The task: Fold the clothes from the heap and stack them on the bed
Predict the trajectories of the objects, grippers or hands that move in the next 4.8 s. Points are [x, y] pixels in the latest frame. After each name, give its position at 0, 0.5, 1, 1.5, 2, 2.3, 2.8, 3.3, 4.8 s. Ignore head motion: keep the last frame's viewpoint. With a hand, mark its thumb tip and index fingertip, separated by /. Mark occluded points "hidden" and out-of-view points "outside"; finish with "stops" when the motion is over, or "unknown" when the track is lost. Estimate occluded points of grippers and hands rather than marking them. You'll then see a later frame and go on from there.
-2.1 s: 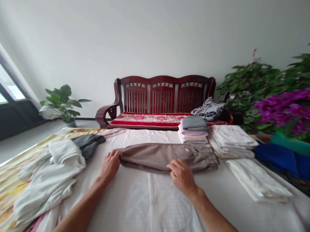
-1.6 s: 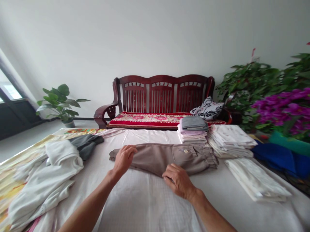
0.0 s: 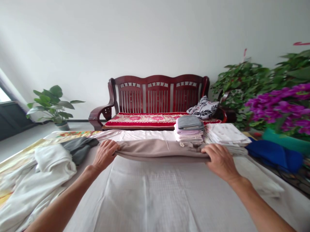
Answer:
taupe trousers: [160, 150] [157, 161] stops
left hand: [114, 152]/[118, 151] [119, 166]/[123, 164] [116, 165]/[118, 166] [113, 171]/[116, 170] [121, 175]/[132, 168] [124, 177]/[133, 174] [125, 173]/[128, 177] [119, 161]/[120, 160] [113, 166]/[117, 165]
right hand: [209, 158]/[202, 153] [186, 173]/[182, 171] [177, 172]/[175, 173] [177, 177]/[175, 180] [207, 174]/[196, 166] [209, 173]/[203, 173] [210, 177]/[205, 180] [205, 164]/[210, 160] [168, 174]/[165, 175]

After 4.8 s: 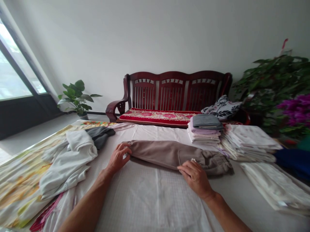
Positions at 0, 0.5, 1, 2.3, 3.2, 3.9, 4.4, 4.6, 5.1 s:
taupe trousers: [172, 156] [171, 157] [169, 157] [172, 155] [178, 160] [181, 158] [179, 157] [179, 157] [177, 159]
left hand: [128, 154]/[131, 154] [127, 155]/[131, 159] [160, 154]/[161, 146] [128, 143]/[123, 142] [181, 143]/[176, 144] [165, 164]/[169, 155] [176, 175]/[178, 168] [172, 172]/[174, 170] [170, 172]/[175, 171]
right hand: [181, 169]/[178, 170] [181, 172]/[179, 176] [165, 154]/[167, 145] [172, 171]/[168, 166] [178, 158]/[178, 149] [245, 153]/[232, 150] [211, 149]/[211, 152] [191, 152]/[188, 157] [178, 146]/[176, 146]

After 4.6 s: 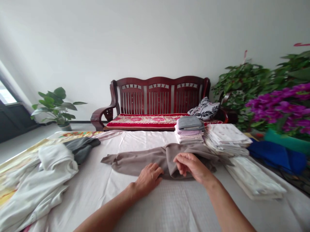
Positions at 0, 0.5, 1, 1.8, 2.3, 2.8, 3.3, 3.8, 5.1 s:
taupe trousers: [166, 161] [165, 163] [163, 163] [164, 159] [163, 158] [164, 159] [164, 161] [159, 161] [155, 159]
left hand: [160, 178]/[162, 175] [158, 178]/[164, 177] [157, 171]/[161, 172] [132, 152]/[132, 150] [132, 152]/[134, 149] [152, 165]/[155, 154] [153, 171]/[159, 162] [129, 145]/[136, 143] [171, 178]/[176, 168]
right hand: [176, 155]/[174, 160] [166, 149]/[164, 150] [162, 148]/[161, 148] [147, 175]/[145, 176] [147, 177]/[142, 176] [149, 179]/[147, 182] [189, 151]/[191, 145] [160, 151]/[159, 142] [174, 148]/[172, 152]

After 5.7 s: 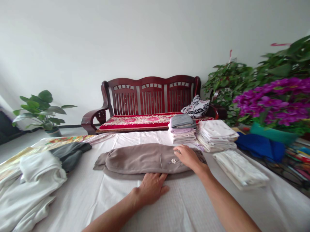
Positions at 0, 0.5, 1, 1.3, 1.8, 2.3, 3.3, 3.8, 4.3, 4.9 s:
taupe trousers: [151, 160] [151, 160] [149, 147] [151, 155] [151, 159] [155, 161] stops
left hand: [168, 187]/[169, 174] [124, 154]/[127, 146] [113, 146]/[113, 143] [106, 163]/[111, 161] [142, 187]/[150, 173] [158, 165]/[158, 154] [102, 164]/[107, 154] [99, 159]/[101, 156] [95, 164]/[98, 162] [122, 166]/[124, 156]
right hand: [176, 151]/[173, 150] [181, 152]/[179, 147] [187, 144]/[184, 142] [195, 162]/[187, 158] [168, 182]/[163, 177] [162, 159]/[161, 150] [148, 174]/[147, 175] [147, 173]/[148, 176] [147, 178]/[148, 181] [142, 190]/[138, 174]

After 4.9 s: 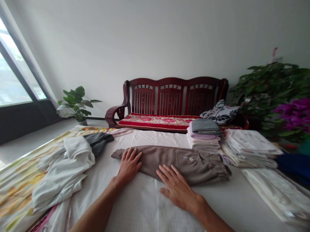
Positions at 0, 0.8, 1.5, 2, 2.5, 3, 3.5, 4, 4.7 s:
taupe trousers: [172, 162] [170, 162] [187, 165] [188, 166] [186, 165] [180, 166] [194, 165] [213, 169] [208, 171]
left hand: [140, 161]/[142, 153] [121, 149]/[118, 149] [176, 150]/[173, 140] [182, 170]/[184, 158] [179, 172]/[182, 162] [154, 154]/[156, 149] [177, 145]/[177, 145] [226, 161]/[222, 154] [210, 175]/[208, 160]
right hand: [159, 188]/[156, 172] [154, 170]/[156, 156] [151, 170]/[150, 163] unknown

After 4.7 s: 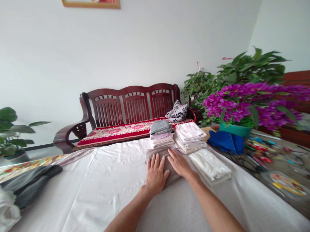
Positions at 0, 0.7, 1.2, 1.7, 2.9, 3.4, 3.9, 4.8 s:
taupe trousers: [166, 166] [162, 167] [136, 165] [135, 141] [139, 143] stops
white garment: [7, 209] [7, 209] [7, 209] [7, 209] [7, 209] [7, 209] [7, 209] outside
left hand: [167, 170]/[164, 157] [153, 161]/[155, 160] [126, 166]/[131, 167] [127, 145]/[130, 144] [144, 152]/[142, 142] [118, 181]/[121, 170] [55, 199]/[57, 185] outside
right hand: [169, 157]/[169, 149] [171, 154]/[174, 143] [147, 154]/[145, 154] [149, 150]/[149, 148] [146, 160]/[144, 157] [139, 168]/[136, 163] [140, 172]/[138, 164] [141, 171]/[139, 167]

